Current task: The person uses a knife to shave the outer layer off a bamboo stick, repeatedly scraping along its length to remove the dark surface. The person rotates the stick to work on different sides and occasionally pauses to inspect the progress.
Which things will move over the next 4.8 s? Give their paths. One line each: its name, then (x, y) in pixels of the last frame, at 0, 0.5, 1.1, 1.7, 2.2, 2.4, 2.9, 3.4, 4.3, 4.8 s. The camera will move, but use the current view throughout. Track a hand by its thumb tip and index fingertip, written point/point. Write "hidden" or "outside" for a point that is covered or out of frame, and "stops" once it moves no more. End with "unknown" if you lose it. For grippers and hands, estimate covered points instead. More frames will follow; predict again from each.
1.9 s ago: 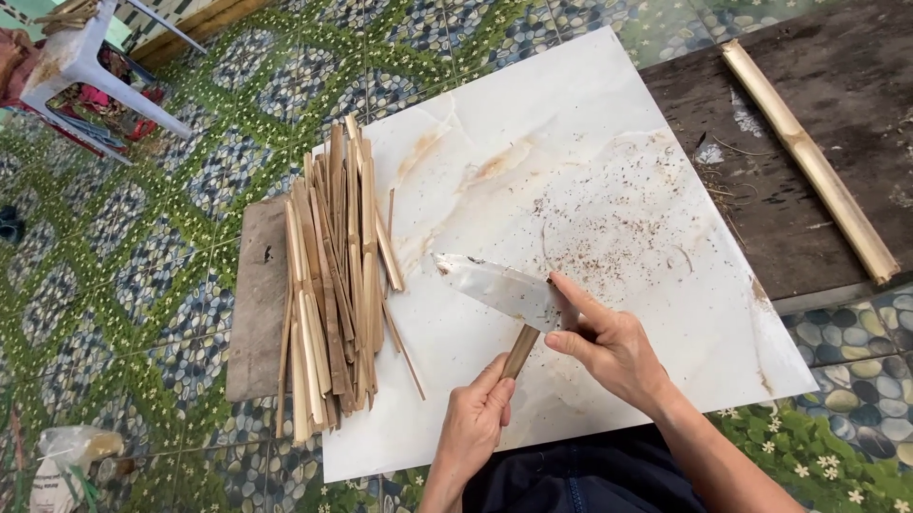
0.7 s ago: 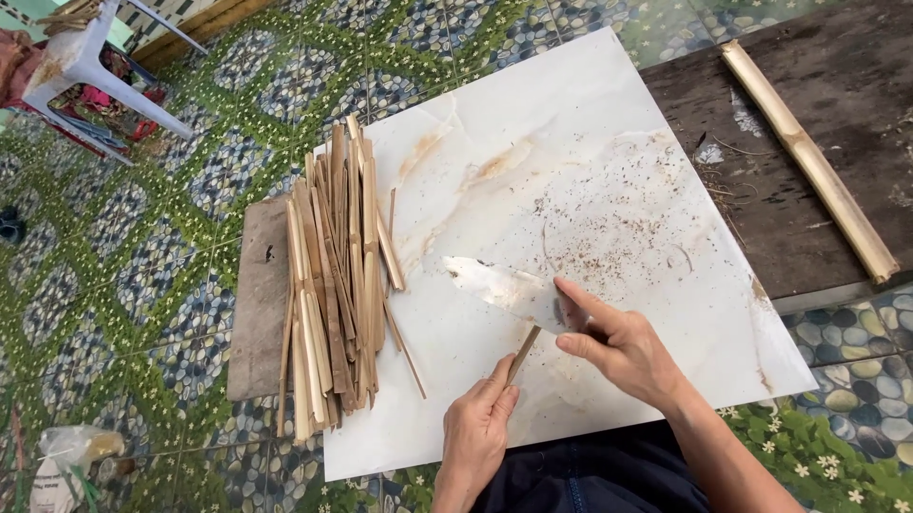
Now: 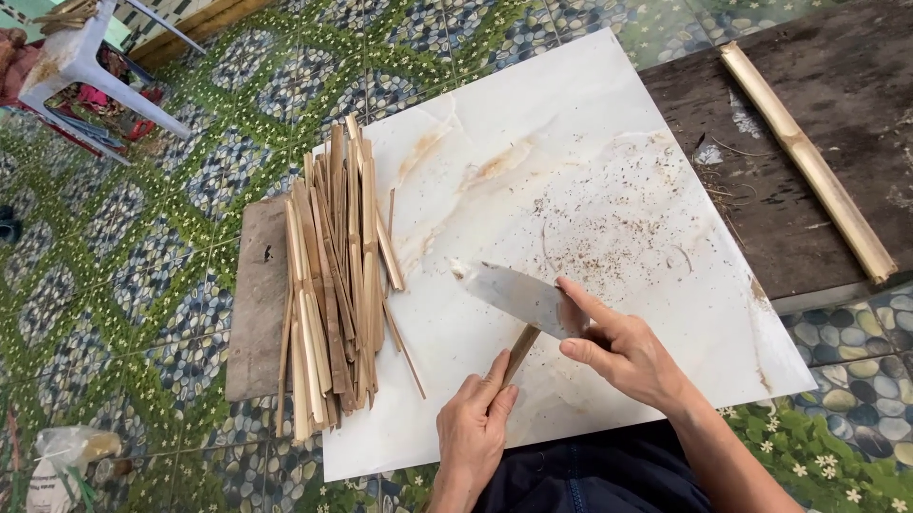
wide-bladed knife: (539, 304) (535, 309) (535, 310) (542, 309) (533, 323) (544, 307) (538, 315) (541, 310) (531, 323) (526, 330)
right hand: (566, 349)/(567, 277) (565, 348)/(563, 286) (563, 352)/(564, 283) (568, 352)/(565, 287) (559, 361)/(559, 288) (566, 351)/(565, 290) (564, 359)/(563, 288) (564, 355)/(566, 288) (554, 362)/(560, 290) (554, 363)/(567, 284)

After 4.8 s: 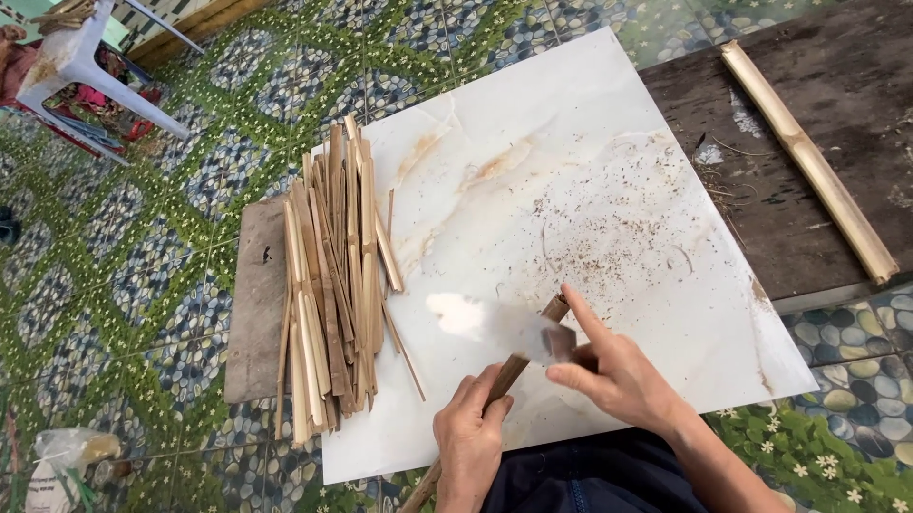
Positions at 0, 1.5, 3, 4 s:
wide-bladed knife: (525, 332) (524, 333) (548, 297) (596, 232)
long bamboo strip with a dark side: (479, 409) (476, 407) (460, 405) (435, 424)
left hand: (507, 399)/(506, 367) (498, 397)/(499, 360) (486, 379)/(502, 344) (543, 359)/(536, 346)
right hand: (554, 365)/(566, 285) (553, 364)/(564, 284) (572, 338)/(566, 279) (566, 277)/(557, 235)

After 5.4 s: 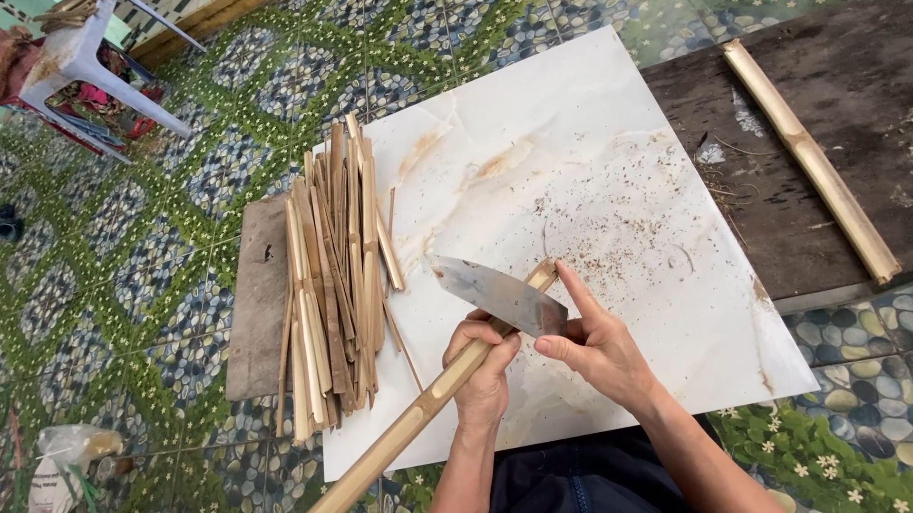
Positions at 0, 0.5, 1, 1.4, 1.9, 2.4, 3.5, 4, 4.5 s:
wide-bladed knife: (521, 304) (527, 300) (535, 272) (552, 269) (533, 279) (527, 289) (533, 276) (536, 284) (524, 299)
long bamboo strip with a dark side: (429, 403) (428, 405) (427, 406) (424, 402) (421, 402) (416, 403) (409, 395) stops
left hand: (515, 341)/(498, 343) (514, 342)/(497, 346) (514, 340)/(496, 347) (511, 341)/(493, 347) (502, 337)/(492, 334) (496, 336)/(492, 329) (487, 334)/(489, 325) (482, 332)/(479, 321) (478, 329)/(474, 322)
right hand: (538, 342)/(559, 261) (544, 340)/(561, 261) (554, 324)/(556, 262) (566, 315)/(557, 265) (551, 325)/(551, 267) (547, 331)/(546, 270) (551, 323)/(550, 272) (550, 330)/(553, 273) (546, 337)/(551, 273)

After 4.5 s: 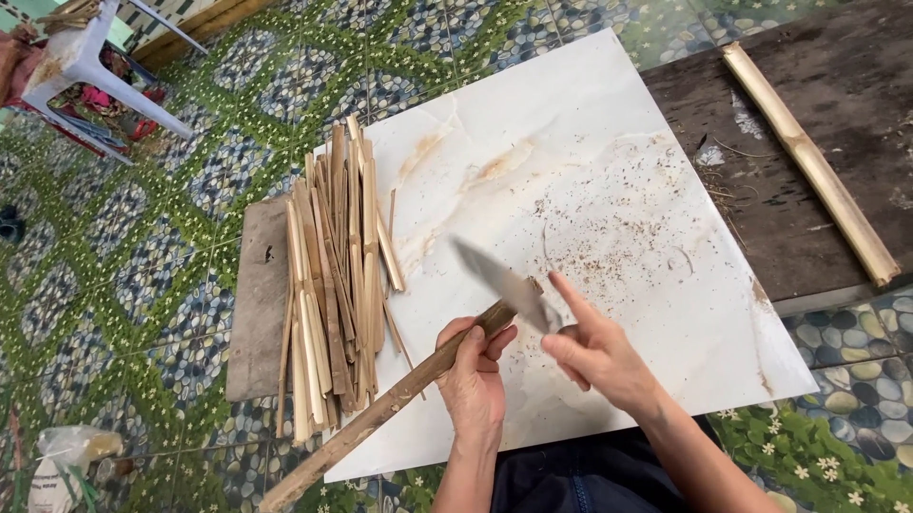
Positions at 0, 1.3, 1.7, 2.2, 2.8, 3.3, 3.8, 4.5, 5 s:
wide-bladed knife: (525, 299) (507, 317) (526, 297) (508, 317) (505, 319) (504, 323) (526, 291) (511, 322) (526, 304)
long bamboo strip with a dark side: (405, 389) (404, 396) (414, 404) (411, 411) (417, 413) (416, 414) (417, 420) stops
left hand: (478, 329)/(475, 322) (487, 334)/(470, 332) (494, 338)/(479, 337) (494, 339)/(477, 339) (497, 345)/(474, 346) (500, 343)/(477, 345) (501, 345)/(482, 345) (496, 346)/(479, 349) (504, 338)/(488, 340)
right hand: (546, 338)/(552, 273) (530, 354)/(538, 278) (540, 342)/(548, 276) (531, 351)/(541, 280) (525, 358)/(539, 278) (527, 357)/(536, 278) (540, 335)/(540, 280) (533, 359)/(546, 280) (545, 344)/(548, 279)

